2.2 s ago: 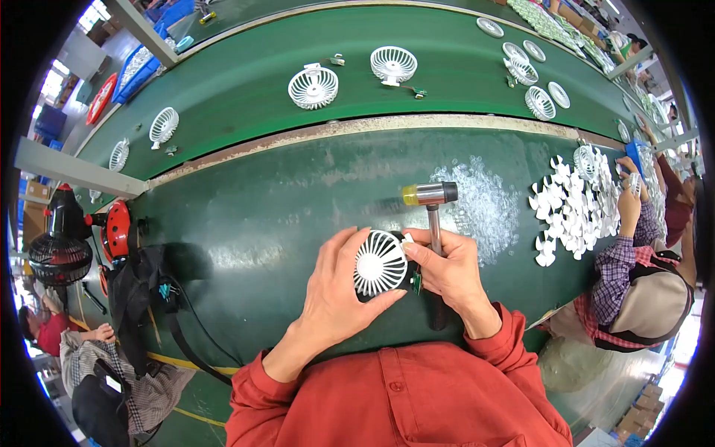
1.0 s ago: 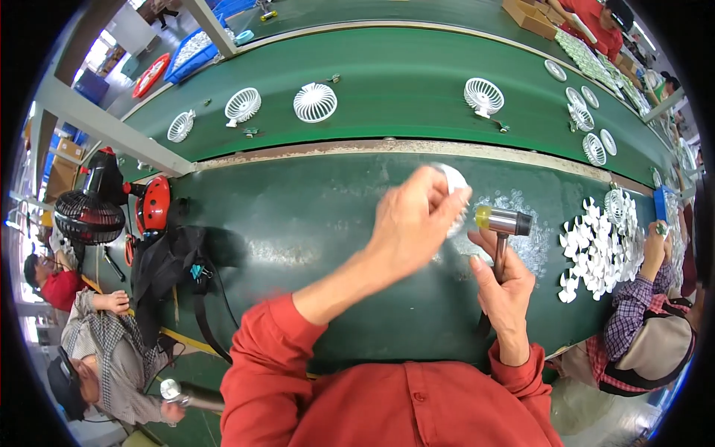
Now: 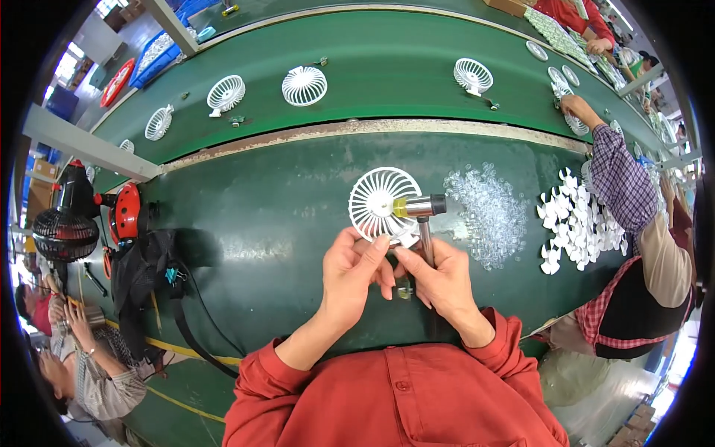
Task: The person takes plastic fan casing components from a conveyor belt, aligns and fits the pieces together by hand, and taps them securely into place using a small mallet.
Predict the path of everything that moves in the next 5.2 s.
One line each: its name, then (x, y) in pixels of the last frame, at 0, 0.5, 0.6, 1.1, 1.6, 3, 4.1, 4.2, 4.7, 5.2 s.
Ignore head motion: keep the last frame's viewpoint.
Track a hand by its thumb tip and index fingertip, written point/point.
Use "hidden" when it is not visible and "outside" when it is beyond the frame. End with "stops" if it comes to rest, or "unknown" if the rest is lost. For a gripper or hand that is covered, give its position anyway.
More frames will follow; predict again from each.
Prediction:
small mallet with yellow and black head: (425, 229) (423, 253) (418, 260) (403, 283) (389, 296) (380, 275) (421, 210) (417, 215) (442, 236) (463, 214)
white fan casing with circuit board: (384, 205) (388, 211) (386, 210) (378, 207) (395, 217) (377, 225) (369, 259) (366, 261) (351, 259) (350, 265)
white fan casing with circuit board: (159, 123) (159, 123) (159, 123) (159, 123) (159, 123) (159, 123) (230, 203) (230, 232) (237, 239) (237, 239)
left hand: (382, 238)/(382, 236) (369, 236)/(380, 238) (369, 238)/(378, 235) (385, 258)/(360, 217) (384, 275)/(343, 215) (374, 255)/(366, 231) (256, 199)/(258, 192) (286, 241)/(279, 221) (368, 291)/(380, 273) (364, 298)/(369, 278)
right hand: (406, 247)/(402, 249) (408, 273)/(406, 271) (407, 275)/(404, 270) (408, 284)/(403, 257) (402, 289)/(391, 256) (397, 278)/(388, 257) (408, 229)/(416, 239) (403, 235)/(416, 242) (439, 255)/(438, 237) (459, 225)/(467, 223)

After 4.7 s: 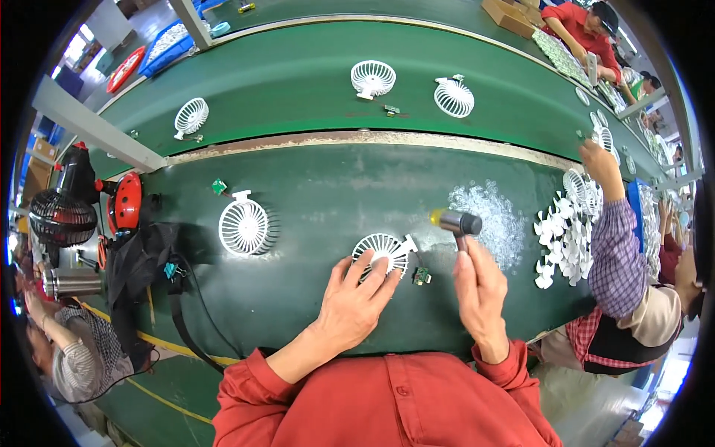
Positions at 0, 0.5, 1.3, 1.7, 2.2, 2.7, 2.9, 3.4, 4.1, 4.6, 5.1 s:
small mallet with yellow and black head: (460, 241) (474, 222) (474, 225) (446, 231) (443, 231) (455, 224) (473, 210) (460, 235) (440, 238) (440, 216) (427, 260)
white fan casing with circuit board: (380, 258) (382, 264) (380, 276) (406, 276) (402, 272) (409, 254) (405, 181) (393, 99) stops
white fan casing with circuit board: (244, 227) (244, 227) (244, 227) (244, 227) (244, 227) (244, 227) (244, 227) (245, 228) (397, 259) (407, 256) (388, 234)
left hand: (382, 292)/(396, 274) (379, 299)/(388, 279) (399, 295)/(372, 245) (404, 301)/(396, 247) (405, 297)/(393, 243) (408, 277)/(383, 230) (399, 200)/(384, 175) (264, 245)/(257, 231) (371, 256)/(381, 242) (394, 266)/(396, 267) (384, 258)/(376, 253)
right hand: (457, 260)/(456, 242) (470, 233)/(476, 231) (458, 246)/(456, 242) (434, 245)/(426, 254) (428, 248)/(420, 259) (432, 243)/(427, 238) (450, 225)/(449, 217) (441, 247)/(434, 241) (420, 259)/(417, 248) (431, 227)/(426, 239) (411, 284)/(409, 286)

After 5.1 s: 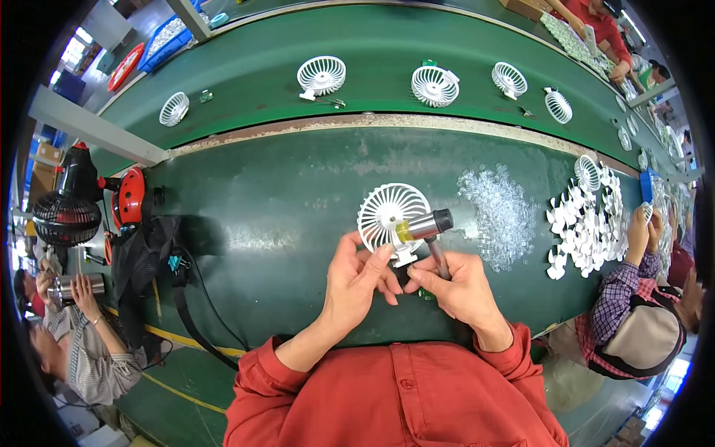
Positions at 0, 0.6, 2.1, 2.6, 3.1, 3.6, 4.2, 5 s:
small mallet with yellow and black head: (435, 248) (415, 276) (421, 252) (427, 256) (404, 271) (439, 208) (443, 252) (465, 192)
white fan casing with circuit board: (393, 218) (391, 213) (396, 206) (397, 216) (408, 227) (390, 248) (389, 249) (385, 262)
left hand: (385, 247)/(379, 239) (397, 264)/(383, 229) (390, 246)/(368, 213) (386, 250)/(365, 219) (388, 260)/(376, 230) (400, 280)/(407, 259) (399, 279)/(406, 260) (403, 285)/(385, 236)
right hand: (415, 273)/(413, 275) (417, 284)/(409, 268) (406, 271)/(410, 249) (424, 269)/(425, 260) (413, 271)/(409, 256) (424, 228)/(431, 236) (455, 263)/(456, 246) (464, 205)/(469, 204)

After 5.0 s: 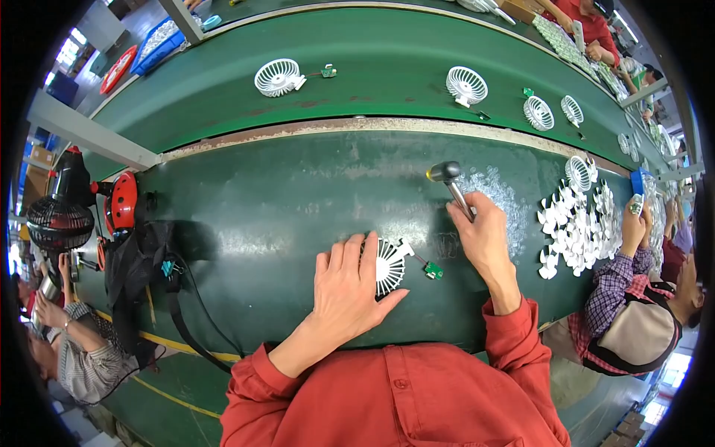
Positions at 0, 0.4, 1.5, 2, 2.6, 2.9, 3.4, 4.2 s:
small mallet with yellow and black head: (457, 196) (458, 218) (444, 223) (443, 224) (453, 224) (454, 233) (438, 248) (516, 282)
white fan casing with circuit board: (378, 266) (390, 271) (398, 274) (397, 273) (400, 269) (395, 266) (388, 265) (278, 78)
left hand: (396, 289)/(377, 240) (392, 295)/(380, 242) (398, 296)/(391, 240) (399, 298)/(392, 242) (398, 294)/(391, 236) (396, 292)/(385, 234) (399, 290)/(371, 235) (388, 111)/(391, 82)
right hand: (455, 208)/(461, 207) (438, 242)/(431, 241) (427, 241)/(415, 249) (425, 241)/(415, 251) (430, 241)/(418, 249) (419, 258)/(415, 245) (417, 263)/(417, 261) (485, 264)/(479, 240)

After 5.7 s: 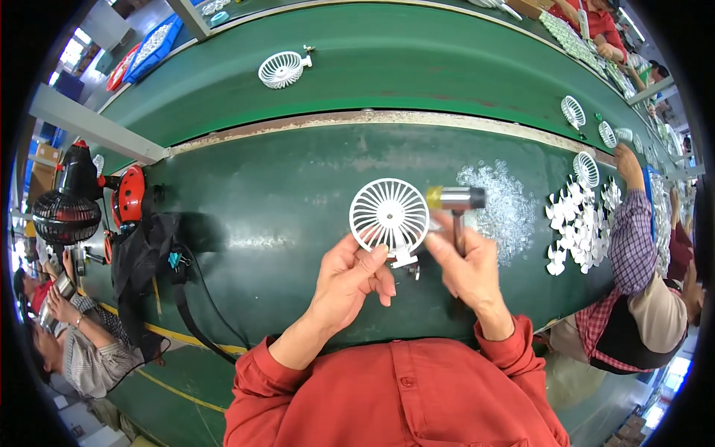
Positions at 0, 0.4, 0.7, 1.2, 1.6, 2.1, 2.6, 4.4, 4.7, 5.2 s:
small mallet with yellow and black head: (458, 223) (430, 260) (415, 275) (409, 285) (407, 293) (402, 293) (420, 246) (450, 200) (440, 220) (460, 218)
white fan casing with circuit board: (389, 217) (385, 212) (387, 209) (390, 207) (405, 212) (408, 220) (383, 202) (405, 251) (398, 250) (391, 257)
left hand: (383, 249)/(390, 237) (379, 245)/(376, 239) (377, 246)/(380, 229) (392, 257)/(366, 221) (389, 271)/(351, 217) (385, 264)/(347, 213) (379, 247)/(361, 216) (407, 285)/(411, 259) (404, 278)/(405, 255) (397, 285)/(399, 261)
right hand: (428, 238)/(426, 225) (410, 276)/(404, 276) (410, 285)/(406, 270) (412, 281)/(408, 256) (415, 283)/(403, 249) (411, 285)/(400, 257) (397, 272)/(401, 251) (426, 220)/(429, 233) (440, 235)/(444, 221) (460, 228)/(463, 225)

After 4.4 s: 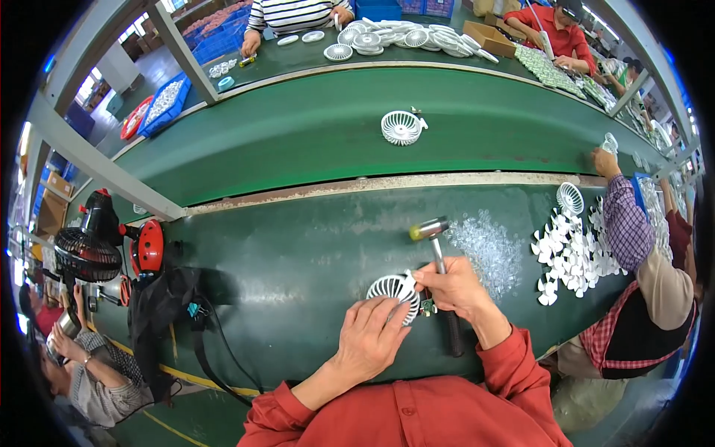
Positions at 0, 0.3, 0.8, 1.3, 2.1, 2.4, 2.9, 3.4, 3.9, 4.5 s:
small mallet with yellow and black head: (437, 251) (430, 269) (449, 266) (443, 229) (464, 242) (436, 260) (433, 265) (433, 278) (431, 287) (472, 261)
white fan casing with circuit board: (393, 299) (389, 300) (383, 307) (385, 307) (381, 304) (390, 313) (395, 314) (391, 312) (384, 309) (358, 198)
left hand: (404, 329)/(404, 306) (401, 324)/(400, 303) (395, 330)/(395, 309) (389, 328)/(388, 307) (389, 324)/(370, 281) (395, 334)/(382, 287) (401, 337)/(390, 287) (399, 333)/(384, 284) (395, 327)/(373, 281) (361, 218)/(350, 203)
right hand: (417, 271)/(420, 282) (431, 283)/(435, 270) (449, 275)/(452, 271) (449, 238)/(453, 235) (452, 257)/(453, 253) (427, 274)/(420, 284) (422, 278)/(413, 291) (414, 300)/(411, 291) (416, 303)/(418, 303) (451, 269)/(462, 281)

